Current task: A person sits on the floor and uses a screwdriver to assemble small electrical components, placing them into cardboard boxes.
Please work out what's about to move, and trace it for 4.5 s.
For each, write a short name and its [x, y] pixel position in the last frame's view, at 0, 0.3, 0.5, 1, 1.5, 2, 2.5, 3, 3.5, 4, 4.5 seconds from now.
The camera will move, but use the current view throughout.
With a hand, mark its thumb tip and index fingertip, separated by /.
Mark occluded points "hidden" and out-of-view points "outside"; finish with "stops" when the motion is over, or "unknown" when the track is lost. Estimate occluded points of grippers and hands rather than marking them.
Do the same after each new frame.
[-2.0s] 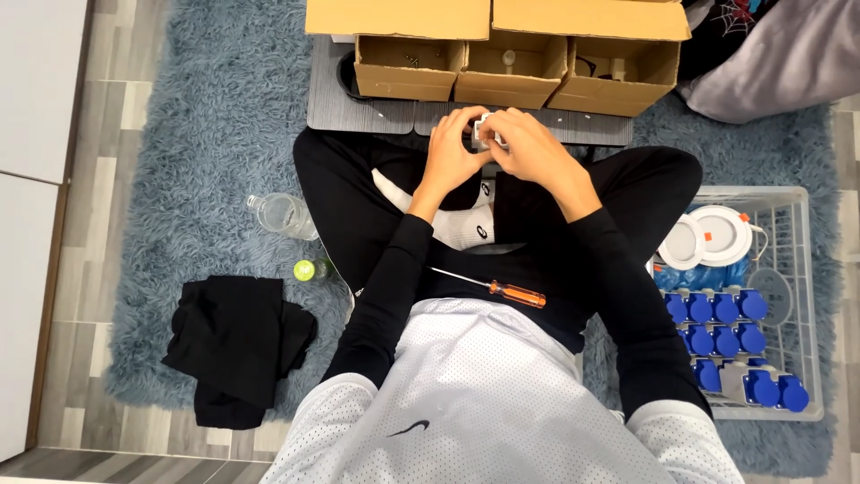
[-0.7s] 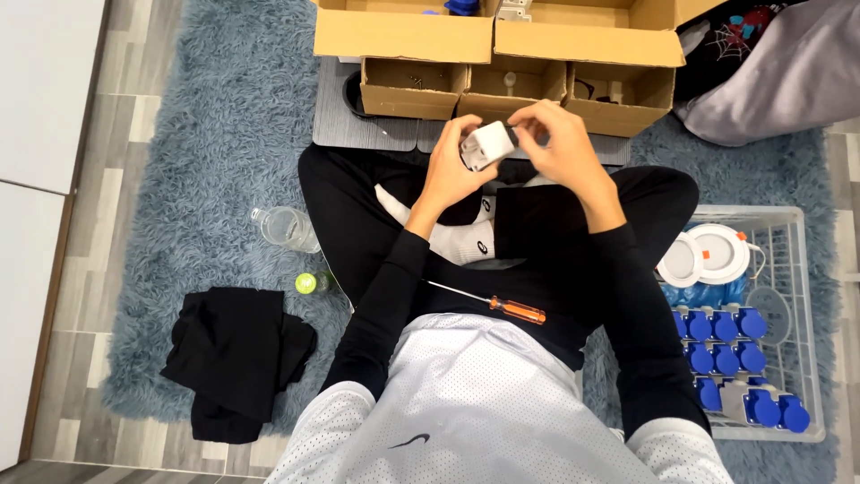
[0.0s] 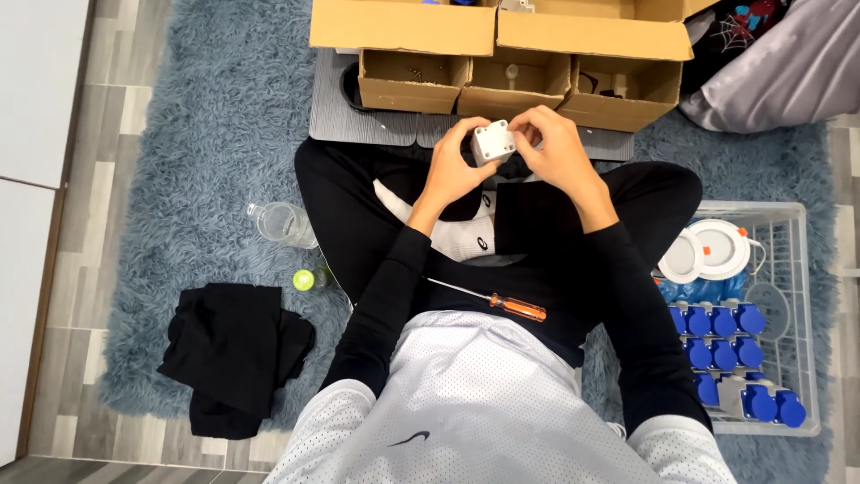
right hand: [517, 134]/[511, 130] [520, 133]/[516, 126] [515, 133]/[512, 128] [495, 127]/[490, 123] [492, 127]/[486, 128] stops

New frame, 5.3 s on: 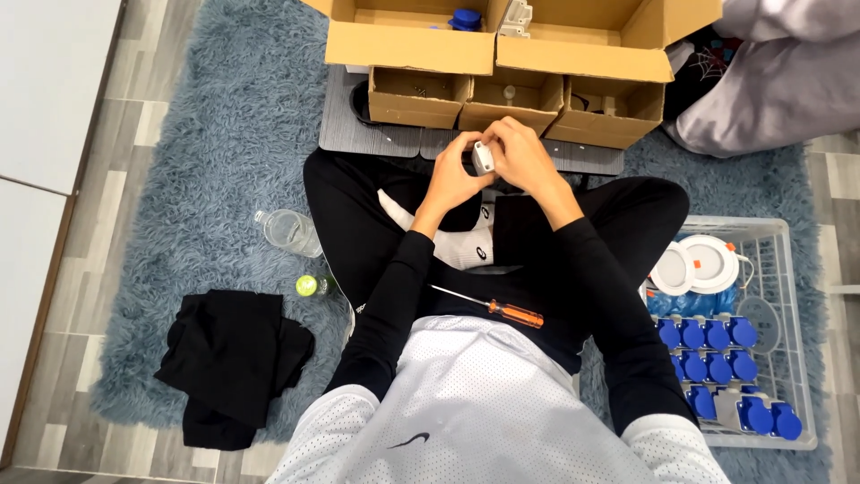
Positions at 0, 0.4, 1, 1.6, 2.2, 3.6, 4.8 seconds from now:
white plastic socket housing: [482, 157] [481, 157] [480, 157] [480, 158] [480, 158] [471, 170] [464, 199]
left hand: [497, 179]/[485, 138] [498, 179]/[484, 139] [498, 179]/[485, 139] [497, 180]/[485, 139] [496, 179]/[484, 137] [482, 183]/[463, 143] [452, 191]/[457, 173]
right hand: [493, 145]/[488, 144] [491, 143]/[485, 142] [489, 143]/[485, 141] [489, 144]/[485, 144] [489, 144]/[485, 143] [514, 158]/[508, 153] [469, 222]/[469, 172]

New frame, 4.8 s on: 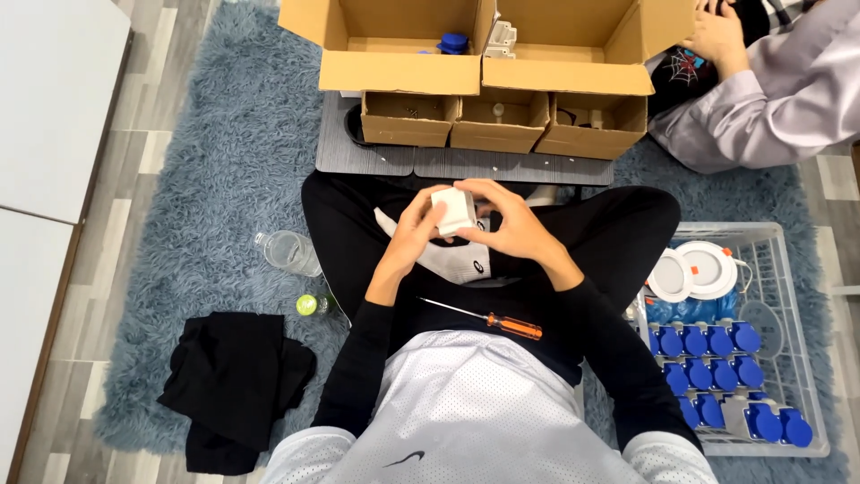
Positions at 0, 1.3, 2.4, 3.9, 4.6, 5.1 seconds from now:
left hand: [443, 204]/[448, 187] [459, 223]/[448, 179] [462, 226]/[453, 181] [455, 221]/[453, 185] stops
right hand: [459, 233]/[457, 186] [471, 222]/[471, 176] [470, 222]/[468, 180] [464, 236]/[467, 176] [473, 223]/[471, 180] [467, 232]/[465, 187]

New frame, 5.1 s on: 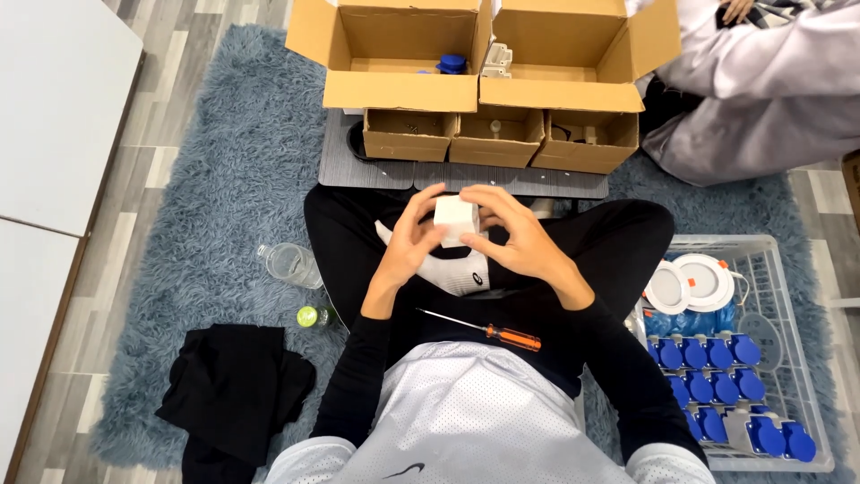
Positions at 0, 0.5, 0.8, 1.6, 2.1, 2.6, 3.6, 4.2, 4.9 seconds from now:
white plastic socket housing: [457, 219] [454, 220] [457, 217] [458, 217] [460, 213] [527, 67] [526, 62] [513, 60] [513, 60]
left hand: [447, 228]/[442, 185] [437, 218]/[442, 186] [450, 233]/[448, 194] [441, 218]/[447, 188] [462, 231]/[454, 193] [459, 216]/[457, 193] [455, 228]/[450, 216] [474, 241]/[469, 225] [503, 246]/[488, 249]
right hand: [464, 239]/[461, 196] [464, 240]/[455, 196] [464, 246]/[462, 189] [465, 235]/[462, 193] [469, 233]/[461, 188] [536, 90]/[549, 36] [526, 60]/[560, 41] [689, 266]/[711, 266] [670, 438]/[698, 424]

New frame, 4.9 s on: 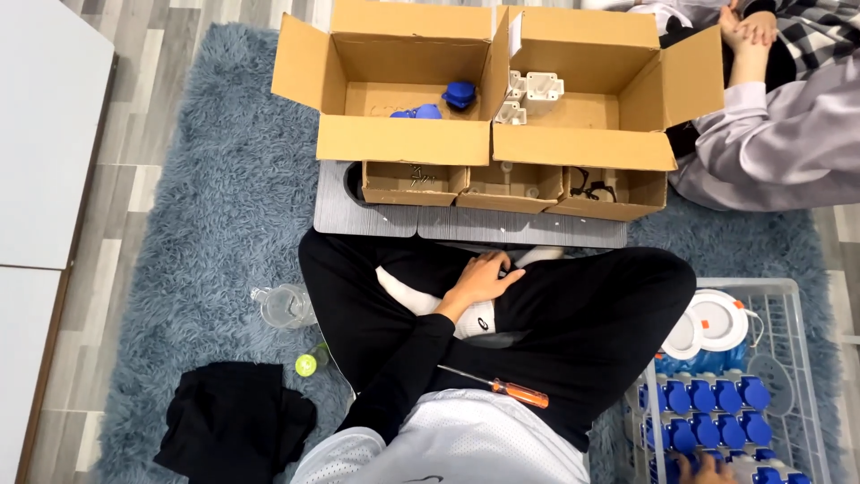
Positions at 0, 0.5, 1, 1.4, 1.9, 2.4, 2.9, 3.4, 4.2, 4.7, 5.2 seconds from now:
white socket with blue lid: [755, 475] [749, 438] [741, 382] [730, 313] [499, 213] [481, 193] [479, 196] stops
small translucent plug: hidden hidden hidden hidden [472, 225] [460, 208] stops
left hand: [520, 273]/[503, 272] [520, 269]/[504, 267] [521, 269]/[506, 265] [520, 278]/[515, 265] [486, 249]/[483, 211] [470, 228]/[469, 200] [460, 215]/[469, 200] [469, 213]/[464, 204] [470, 214]/[466, 207] [461, 214]/[469, 201] [469, 215]/[463, 204]

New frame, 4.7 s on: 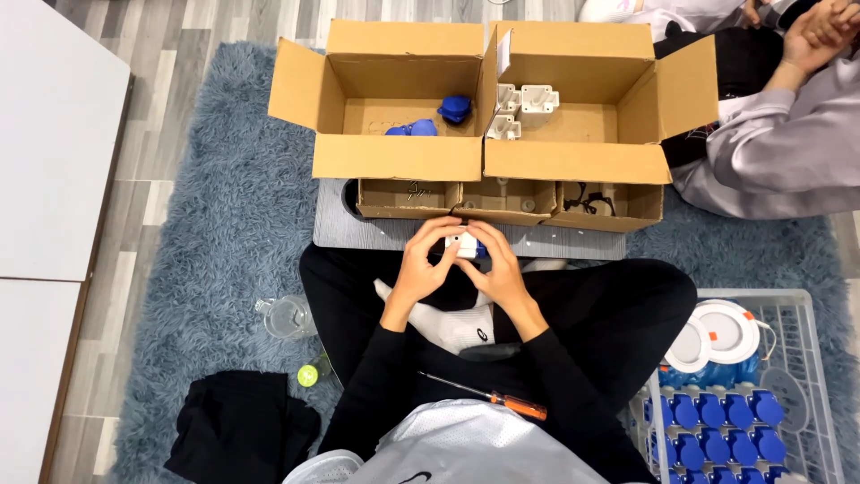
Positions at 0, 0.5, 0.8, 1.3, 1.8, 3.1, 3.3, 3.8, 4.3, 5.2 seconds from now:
orange-handled screwdriver: [493, 397] [493, 397] [493, 397] [493, 397] [493, 397] [554, 290] [570, 278] [561, 276] stops
small translucent plug: [457, 239] [456, 238] [456, 240] [488, 200] [501, 196] [501, 196] [501, 196] [501, 196] [501, 196] hidden
left hand: [458, 242]/[465, 230] [465, 244]/[459, 233] [462, 241]/[461, 233] [499, 213]/[487, 211] [503, 365]/[497, 363] [464, 253]/[472, 241] [477, 258]/[478, 233] [479, 256]/[478, 236] [478, 257]/[476, 237] [475, 262]/[480, 228]
right hand: [455, 257]/[468, 227] [457, 256]/[468, 227] [456, 257]/[467, 226] [455, 256]/[467, 230] [453, 257]/[469, 223] [593, 295]/[587, 285] [609, 286]/[605, 277] [599, 278]/[593, 271] [595, 279]/[588, 273] [575, 288]/[581, 276]

